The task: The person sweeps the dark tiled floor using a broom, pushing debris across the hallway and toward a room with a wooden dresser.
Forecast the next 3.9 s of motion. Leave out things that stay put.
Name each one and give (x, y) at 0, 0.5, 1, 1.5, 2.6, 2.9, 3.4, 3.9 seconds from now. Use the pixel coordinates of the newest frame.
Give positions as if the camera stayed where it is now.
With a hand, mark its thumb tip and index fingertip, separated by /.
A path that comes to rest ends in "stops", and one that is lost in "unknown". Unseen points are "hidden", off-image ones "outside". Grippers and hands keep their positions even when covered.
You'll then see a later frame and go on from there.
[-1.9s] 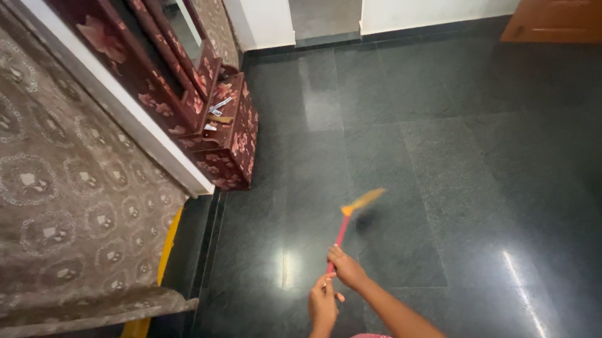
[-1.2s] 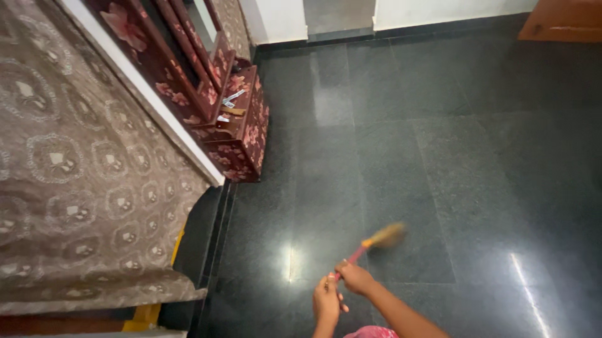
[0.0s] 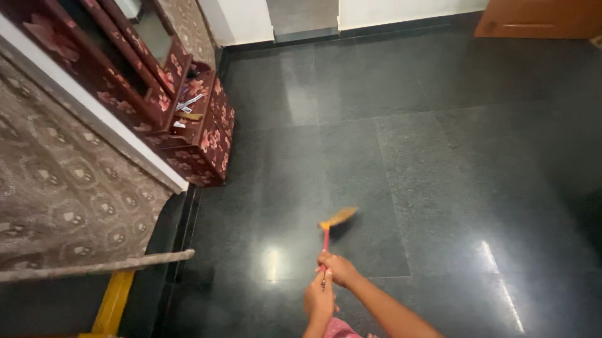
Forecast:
grass broom with pink handle: (326, 235) (357, 224) (355, 261) (325, 223) (329, 261) (353, 250) (303, 262) (323, 228)
left hand: (329, 272)/(332, 271) (332, 265)/(339, 268) (322, 274)/(332, 280) (318, 277)/(327, 281) (317, 281)/(325, 289) (311, 279)/(320, 282) (301, 289)/(308, 287) (309, 290)/(317, 291)
right hand: (319, 269)/(323, 266) (337, 258)/(336, 255) (329, 280)/(328, 280) (317, 270)/(317, 265) (315, 284)/(318, 283) (325, 276)/(324, 275) (296, 289)/(297, 287) (314, 276)/(310, 269)

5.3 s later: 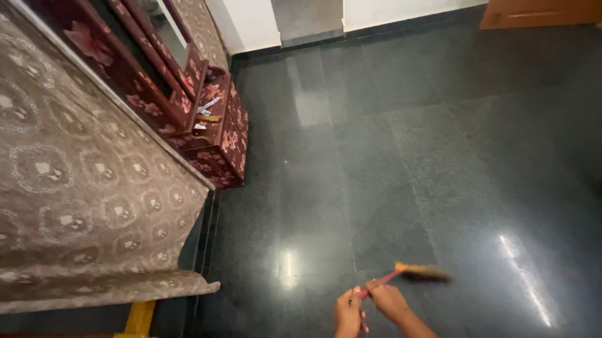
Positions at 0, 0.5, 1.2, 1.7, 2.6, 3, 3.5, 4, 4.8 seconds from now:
grass broom with pink handle: (395, 272) (371, 257) (366, 243) (395, 265) (374, 260) (328, 279) (360, 254) (379, 309) (404, 299)
left hand: (357, 286)/(368, 292) (370, 297)/(374, 296) (371, 293)/(379, 297) (359, 294)/(368, 296) (349, 310)/(357, 314) (339, 312)/(344, 316) (344, 321)/(353, 321) (351, 322)/(362, 325) (370, 319)/(381, 321)
right hand: (368, 291)/(365, 289) (364, 288)/(360, 285) (366, 281)/(361, 276) (374, 292)/(370, 290) (359, 300)/(352, 290) (328, 312)/(329, 304) (348, 303)/(345, 294) (354, 331)/(351, 325) (375, 320)/(375, 317)

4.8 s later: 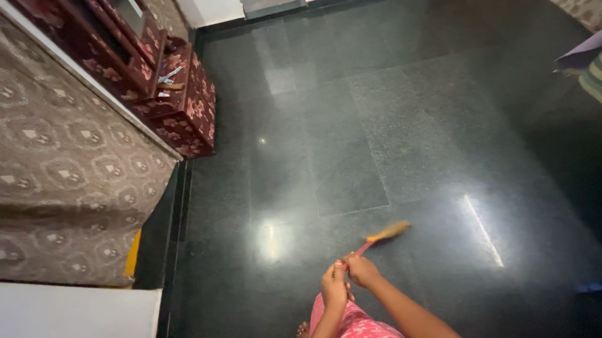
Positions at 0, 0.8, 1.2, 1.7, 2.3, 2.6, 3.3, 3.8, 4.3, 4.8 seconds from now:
grass broom with pink handle: (368, 244) (371, 255) (339, 220) (355, 248) (293, 266) (334, 249) (348, 271) (317, 243) (363, 249) (352, 264)
left hand: (337, 262)/(347, 264) (329, 268)/(339, 272) (329, 273)/(337, 280) (321, 278)/(330, 282) (313, 288)/(319, 295) (310, 282)/(320, 289) (322, 291)/(331, 294) (324, 290)/(329, 297) (338, 288)/(344, 298) (343, 295)/(349, 298)
right hand: (343, 265)/(343, 264) (343, 274)/(340, 271) (329, 264)/(328, 259) (328, 277)/(326, 274) (297, 299)/(299, 290) (312, 281)/(314, 277) (324, 291)/(323, 290) (316, 285)/(315, 278) (340, 281)/(340, 276) (339, 289)/(340, 287)

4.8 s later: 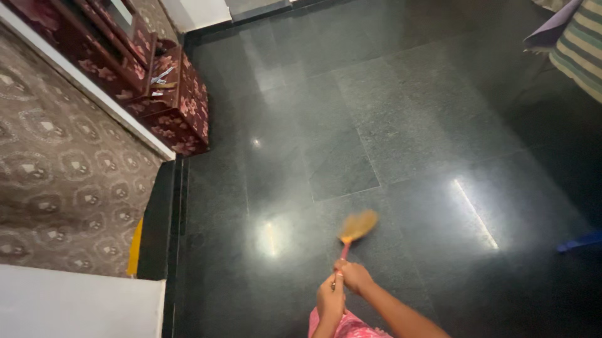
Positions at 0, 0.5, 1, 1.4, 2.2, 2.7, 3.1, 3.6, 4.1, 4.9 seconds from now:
grass broom with pink handle: (346, 246) (341, 209) (382, 249) (337, 213) (340, 215) (374, 236) (332, 215) (339, 201) (327, 220) (304, 206)
left hand: (339, 275)/(346, 278) (344, 272)/(349, 281) (337, 265)/(347, 270) (335, 266)/(343, 273) (330, 265)/(340, 270) (334, 257)/(344, 261) (333, 255)/(339, 257) (315, 244)/(322, 250) (313, 241)/(318, 250) (298, 238)/(300, 246)
right hand: (335, 272)/(337, 270) (338, 257)/(336, 252) (350, 270)/(348, 270) (334, 257)/(332, 252) (334, 258)/(330, 253) (346, 261)/(343, 255) (328, 255)/(328, 250) (322, 238)/(320, 232) (313, 242)/(315, 241) (297, 237)/(295, 232)

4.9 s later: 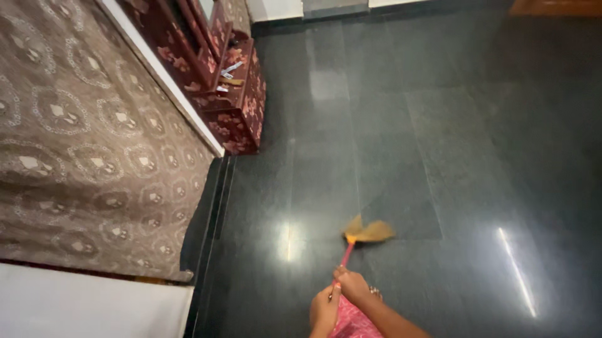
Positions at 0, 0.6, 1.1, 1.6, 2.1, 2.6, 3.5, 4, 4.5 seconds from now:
grass broom with pink handle: (350, 247) (328, 214) (353, 201) (326, 219) (325, 179) (331, 208) (271, 177) (253, 183) (238, 168)
left hand: (338, 285)/(337, 291) (333, 260)/(333, 271) (321, 242)/(327, 248) (335, 246)/(334, 255) (333, 232)/(332, 240) (313, 222)/(317, 229) (285, 204)/(291, 204) (267, 189)/(269, 190) (254, 214)/(255, 219)
right hand: (336, 279)/(334, 273) (327, 257)/(326, 253) (333, 241)/(327, 237) (324, 252)/(326, 246) (324, 225)/(323, 222) (308, 233)/(311, 231) (278, 207)/(276, 205) (266, 206)/(264, 205) (252, 213)/(252, 213)

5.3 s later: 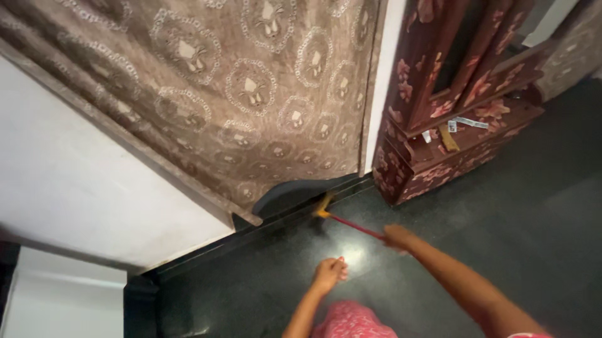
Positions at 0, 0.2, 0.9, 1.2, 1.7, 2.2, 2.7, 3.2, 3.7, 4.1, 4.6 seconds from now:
grass broom with pink handle: (335, 218) (357, 231) (335, 208) (311, 238) (336, 210) (316, 213) (317, 224) (336, 198) (332, 203) (343, 200) (343, 202)
left hand: (346, 255)/(349, 265) (330, 261)/(331, 271) (340, 243)/(336, 222) (344, 254)/(340, 227) (331, 243)/(325, 217) (357, 239)/(349, 212) (363, 241)/(354, 215) (364, 233)/(360, 204) (370, 221)/(370, 196) (379, 230)/(378, 206) (379, 231)/(377, 206)
right hand: (383, 239)/(388, 240) (404, 235)/(407, 234) (384, 210)/(386, 212) (357, 235)/(360, 237) (379, 217)/(381, 221) (383, 214)/(384, 217) (374, 214)/(376, 217) (390, 200)/(393, 203) (378, 200)/(382, 203) (386, 212)/(388, 214) (384, 216)/(385, 219)

